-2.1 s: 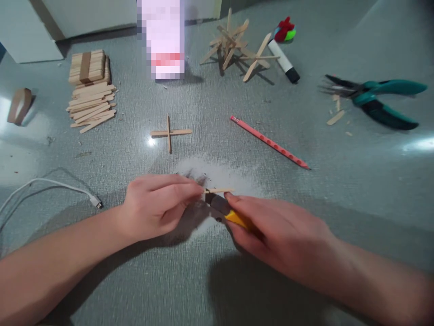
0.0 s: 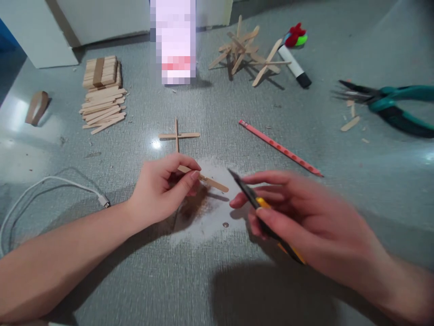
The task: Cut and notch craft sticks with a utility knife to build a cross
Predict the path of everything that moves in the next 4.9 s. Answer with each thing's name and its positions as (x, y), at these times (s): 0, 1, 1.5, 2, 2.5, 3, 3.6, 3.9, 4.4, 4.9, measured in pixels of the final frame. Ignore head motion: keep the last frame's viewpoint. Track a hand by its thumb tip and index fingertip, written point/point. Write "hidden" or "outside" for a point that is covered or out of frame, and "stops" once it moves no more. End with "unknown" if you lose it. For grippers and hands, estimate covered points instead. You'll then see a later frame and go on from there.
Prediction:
yellow and black utility knife: (267, 217) (251, 217) (252, 219) (253, 224) (254, 225) (250, 226) (245, 217) (248, 216) (271, 215) (252, 221)
wooden craft stick: (203, 178) (207, 185) (209, 187) (210, 187) (212, 189) (222, 205) (209, 190) (198, 180) (182, 151) (186, 162)
left hand: (198, 175)/(198, 175) (201, 185)/(206, 186) (200, 185)/(208, 191) (202, 187)/(210, 193) (200, 189)/(212, 196) (205, 214)/(213, 219) (197, 190)/(206, 195) (189, 172)/(190, 173) (183, 155)/(186, 153) (193, 165)/(193, 168)
right hand: (252, 208)/(241, 193) (237, 219)/(236, 224) (239, 218)/(242, 230) (246, 221)/(244, 239) (248, 222)/(239, 235) (250, 226)/(235, 232) (248, 221)/(238, 225) (248, 220)/(238, 221) (259, 213)/(251, 203) (245, 221)/(237, 215)

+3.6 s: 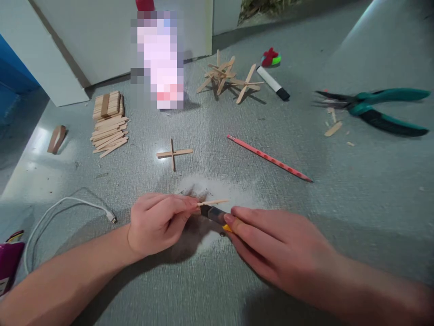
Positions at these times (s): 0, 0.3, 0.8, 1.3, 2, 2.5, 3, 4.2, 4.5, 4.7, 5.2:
yellow and black utility knife: (235, 227) (237, 226) (254, 225) (240, 231) (233, 223) (233, 222) (234, 222) stops
wooden craft stick: (199, 204) (191, 195) (175, 171) (177, 181) (201, 191) (202, 193) stops
left hand: (190, 204)/(197, 209) (183, 188)/(183, 189) (176, 175)/(179, 172) (184, 184)/(184, 185) (198, 194)/(198, 189) (200, 198)/(201, 192) (198, 195)/(198, 191) (195, 199)/(204, 195) (194, 199)/(202, 195) stops
right hand: (237, 231)/(230, 236) (237, 231)/(228, 231) (244, 223)/(236, 214) (235, 231)/(227, 226) (236, 226)/(222, 219) (236, 224)/(221, 215) stops

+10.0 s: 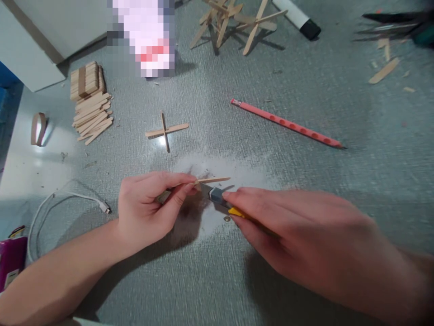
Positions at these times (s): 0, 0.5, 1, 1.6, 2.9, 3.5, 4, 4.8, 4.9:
yellow and black utility knife: (241, 216) (243, 216) (244, 221) (254, 228) (244, 218) (271, 213) (363, 201) (342, 215) (337, 220)
wooden craft stick: (198, 182) (199, 184) (201, 191) (203, 216) (193, 192) (184, 168) (195, 183) (203, 187) (203, 187)
left hand: (190, 186)/(199, 186) (188, 190)/(206, 190) (181, 201)/(209, 201) (188, 233)/(193, 236) (168, 187)/(179, 186) (174, 171)/(176, 169) (192, 188)/(190, 191) (197, 198)/(197, 195) (197, 199)/(197, 195)
right hand: (244, 214)/(224, 203) (245, 216)/(223, 202) (253, 222)/(227, 207) (247, 225)/(239, 234) (241, 224)/(227, 218) (263, 204)/(241, 192) (303, 143)/(258, 158) (259, 192)/(239, 187) (256, 193)/(238, 185)

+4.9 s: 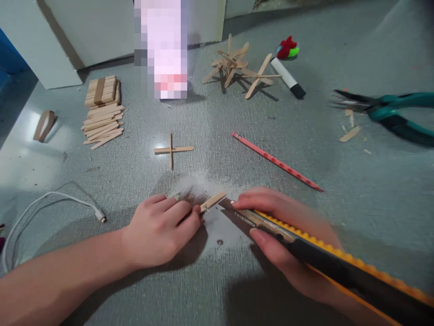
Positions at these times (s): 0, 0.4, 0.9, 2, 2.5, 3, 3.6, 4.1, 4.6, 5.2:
yellow and black utility knife: (319, 256) (310, 248) (276, 250) (251, 250) (244, 253) (249, 246) (247, 252) (247, 252) (251, 249) (245, 253)
left hand: (197, 218)/(197, 214) (194, 221)/(202, 208) (200, 231)/(203, 221) (201, 228)/(199, 249) (203, 227)/(202, 246) (203, 224)/(198, 250) (204, 222)/(202, 247) (204, 223)/(201, 249) (203, 224)/(199, 250) (205, 221)/(203, 244)
right hand: (253, 222)/(238, 212) (254, 222)/(236, 210) (241, 227)/(227, 218) (237, 241)/(220, 233) (234, 242)/(213, 233) (240, 240)/(221, 230) (233, 246)/(215, 232) (233, 249)/(217, 232) (240, 245)/(221, 231) (226, 243)/(214, 235)

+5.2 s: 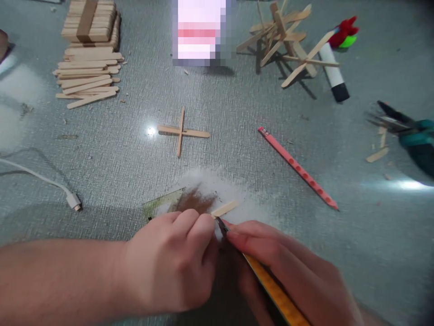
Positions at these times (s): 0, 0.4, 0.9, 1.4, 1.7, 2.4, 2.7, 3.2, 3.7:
yellow and black utility knife: (267, 282) (273, 275) (271, 279) (276, 276) (269, 278) (272, 277) (270, 282) (266, 282) (264, 281)
left hand: (217, 231)/(207, 256) (215, 232)/(205, 254) (215, 231)/(205, 255) (217, 236)/(203, 263) (217, 234)/(207, 253) (209, 253)/(211, 241) (211, 253)/(215, 235) (210, 250)/(211, 248) (210, 245)/(211, 258)
right hand: (237, 260)/(227, 250) (249, 253)/(233, 242) (244, 258)/(232, 246) (255, 256)/(240, 250) (238, 260)/(227, 245) (248, 256)/(237, 250) (241, 255)/(229, 249) (235, 256)/(225, 249) (237, 256)/(224, 247)

